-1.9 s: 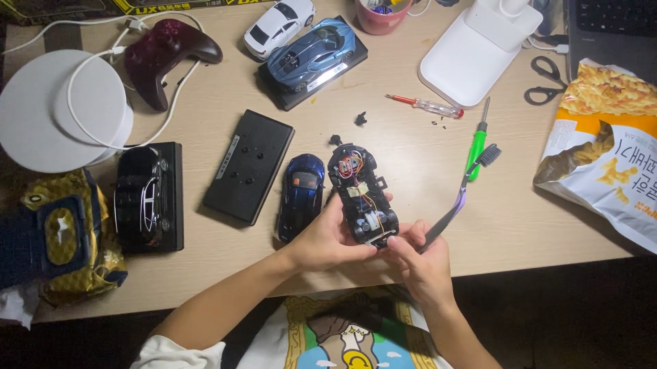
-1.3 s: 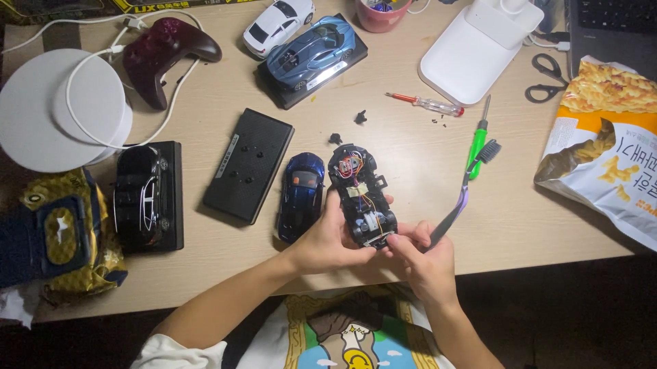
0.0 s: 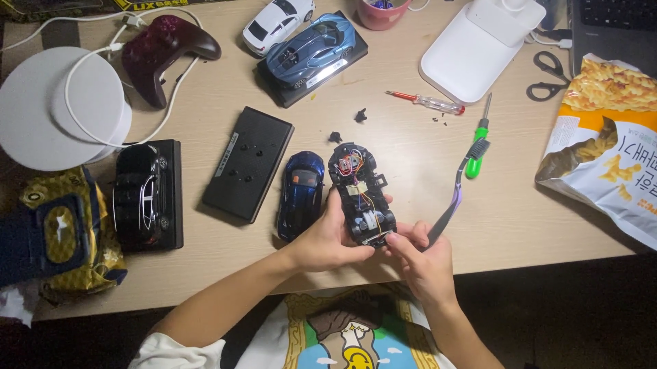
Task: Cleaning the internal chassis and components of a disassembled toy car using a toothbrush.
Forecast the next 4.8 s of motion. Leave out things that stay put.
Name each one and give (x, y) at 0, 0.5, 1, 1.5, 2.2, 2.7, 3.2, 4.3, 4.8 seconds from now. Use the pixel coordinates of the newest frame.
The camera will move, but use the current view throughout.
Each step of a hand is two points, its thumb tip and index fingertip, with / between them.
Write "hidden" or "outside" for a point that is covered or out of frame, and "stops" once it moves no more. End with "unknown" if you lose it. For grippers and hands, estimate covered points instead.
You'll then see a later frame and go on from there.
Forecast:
purple and gray toothbrush: (457, 196) (459, 196) (456, 197) (464, 199) (464, 199) (465, 199) (466, 201) (473, 205) (468, 200)

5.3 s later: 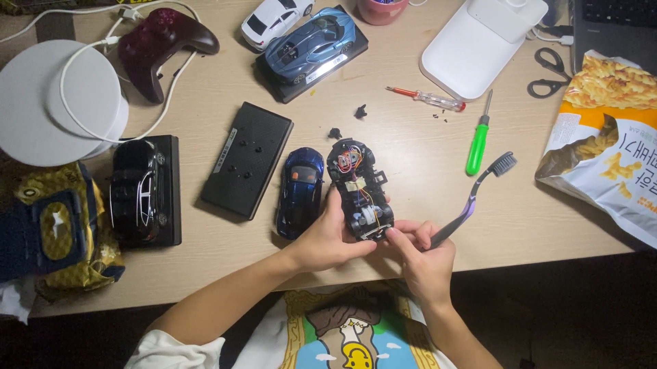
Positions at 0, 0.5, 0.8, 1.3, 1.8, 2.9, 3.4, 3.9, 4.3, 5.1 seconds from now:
purple and gray toothbrush: (470, 205) (471, 197) (476, 199) (456, 197) (441, 177) (456, 172) stops
left hand: (377, 244)/(367, 199) (375, 246)/(363, 176) (370, 246)/(369, 176) (377, 242)/(366, 176) (377, 239)/(358, 167) (377, 231)/(360, 191) (356, 206)/(358, 188) (358, 197)/(368, 182) (357, 202)/(366, 191) (375, 204)/(371, 223)
right hand: (392, 231)/(422, 250) (397, 227)/(423, 241) (398, 225)/(425, 239) (461, 215)/(449, 248) (455, 197)/(466, 196) (393, 217)/(392, 212) (390, 220)/(393, 205) (390, 221)/(394, 207) (391, 220)/(396, 207) (389, 216)/(390, 212)

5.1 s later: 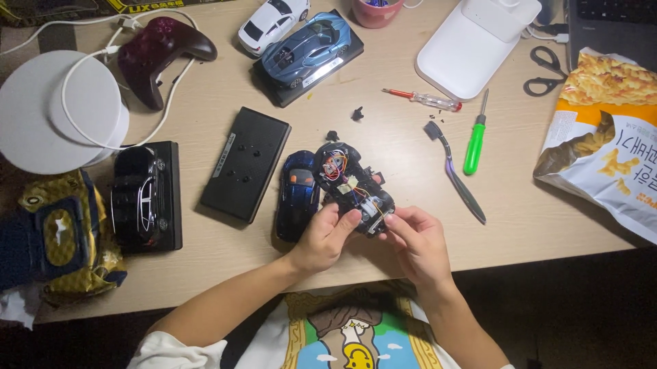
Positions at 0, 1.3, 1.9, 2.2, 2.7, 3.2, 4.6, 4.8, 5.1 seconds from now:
black toy car chassis with wires: (353, 188) (350, 182) (346, 178) (342, 176) (343, 175) (342, 175) (350, 178) (352, 180) (355, 183)
small black bumper piece: hidden hidden (389, 220) (397, 216) (417, 220) (401, 214) (389, 231) stops
left hand: (370, 204)/(367, 223) (358, 199)/(359, 213) (353, 197)/(355, 210) (347, 196)/(351, 208) (350, 194)/(353, 205) (348, 190)/(356, 197) (356, 195)/(360, 202) (355, 200)/(359, 206) (357, 205)/(357, 213)
right hand: (387, 216)/(388, 211) (380, 220)/(383, 199) (388, 221)/(389, 207) (397, 215)/(392, 201) (413, 221)/(403, 199) (404, 215)/(404, 198) (385, 219)/(392, 228) (385, 221)/(393, 229) (386, 223)/(387, 229)

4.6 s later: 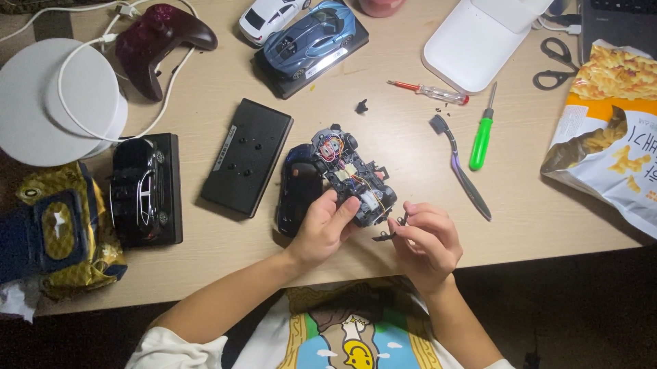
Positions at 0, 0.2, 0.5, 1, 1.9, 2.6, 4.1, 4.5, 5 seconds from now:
left hand: (359, 193)/(363, 200) (357, 197)/(362, 204) (359, 203)/(360, 210) (359, 203)/(363, 206) (366, 206)/(364, 212) (362, 203)/(365, 205) (366, 196)/(373, 197) (359, 187)/(371, 187) (366, 191)/(375, 186)
right hand: (388, 218)/(395, 226) (388, 220)/(397, 228) (388, 222)/(390, 228) (388, 229)/(386, 230) (403, 223)/(393, 229) (393, 224)/(387, 224) (383, 230)/(376, 229) (413, 218)/(414, 194) (393, 222)/(393, 199)

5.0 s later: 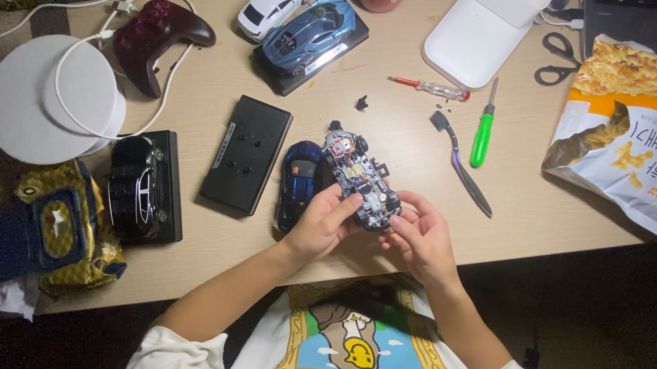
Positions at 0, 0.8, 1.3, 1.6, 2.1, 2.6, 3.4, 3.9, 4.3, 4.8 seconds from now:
left hand: (367, 188)/(376, 183) (364, 204)/(369, 202) (365, 204)/(367, 206) (363, 206)/(368, 208) (365, 198)/(368, 205) (366, 197)/(375, 197) (349, 184)/(367, 190) (346, 182)/(367, 187) (346, 184)/(367, 192) (365, 203)/(365, 197)
right hand: (394, 219)/(394, 196) (390, 221)/(393, 197) (390, 223)/(393, 200) (389, 224)/(393, 201) (390, 225)/(397, 200) (393, 225)/(394, 200) (429, 209)/(410, 198) (426, 210)/(410, 200) (423, 210)/(409, 199) (378, 259)/(401, 202)

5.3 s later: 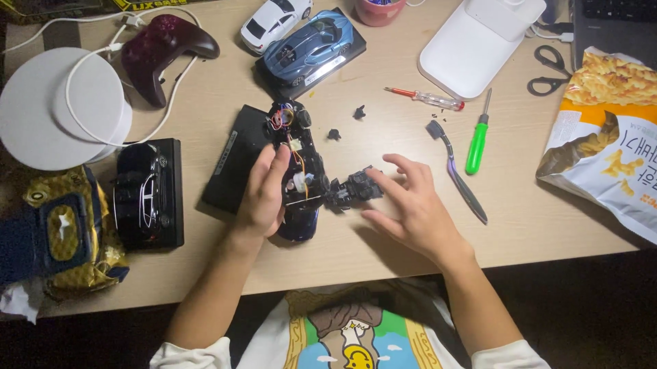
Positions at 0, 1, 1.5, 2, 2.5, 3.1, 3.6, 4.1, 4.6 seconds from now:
black toy car chassis with wires: (298, 156) (361, 191) (360, 189) (354, 203) stops
purple and gray toothbrush: (453, 172) (455, 173) (465, 176) (465, 178) (466, 178) (484, 183) (387, 212) (384, 202) (399, 214)
dark blue toy car body shell: (299, 220) (299, 220) (299, 220) (299, 220) (303, 197) (312, 191) (317, 179) (275, 196) (298, 192)
dark gray toy car interior insert: (354, 190) (407, 187) stops
left hand: (292, 132)/(283, 129) (384, 206)/(342, 175) (388, 216)/(340, 172) (381, 240)/(336, 189) (321, 213)/(274, 179) (288, 178)/(311, 184) (316, 172)/(334, 174) (306, 178)/(330, 202) (303, 170)/(341, 187)
right hand: (364, 209)/(366, 170) (458, 196)/(472, 187) (475, 196)/(475, 191) (475, 204)/(476, 196) (475, 203)/(476, 197) (485, 212)/(487, 204) (410, 237)/(407, 221) (408, 227)/(402, 217) (408, 233)/(410, 230)

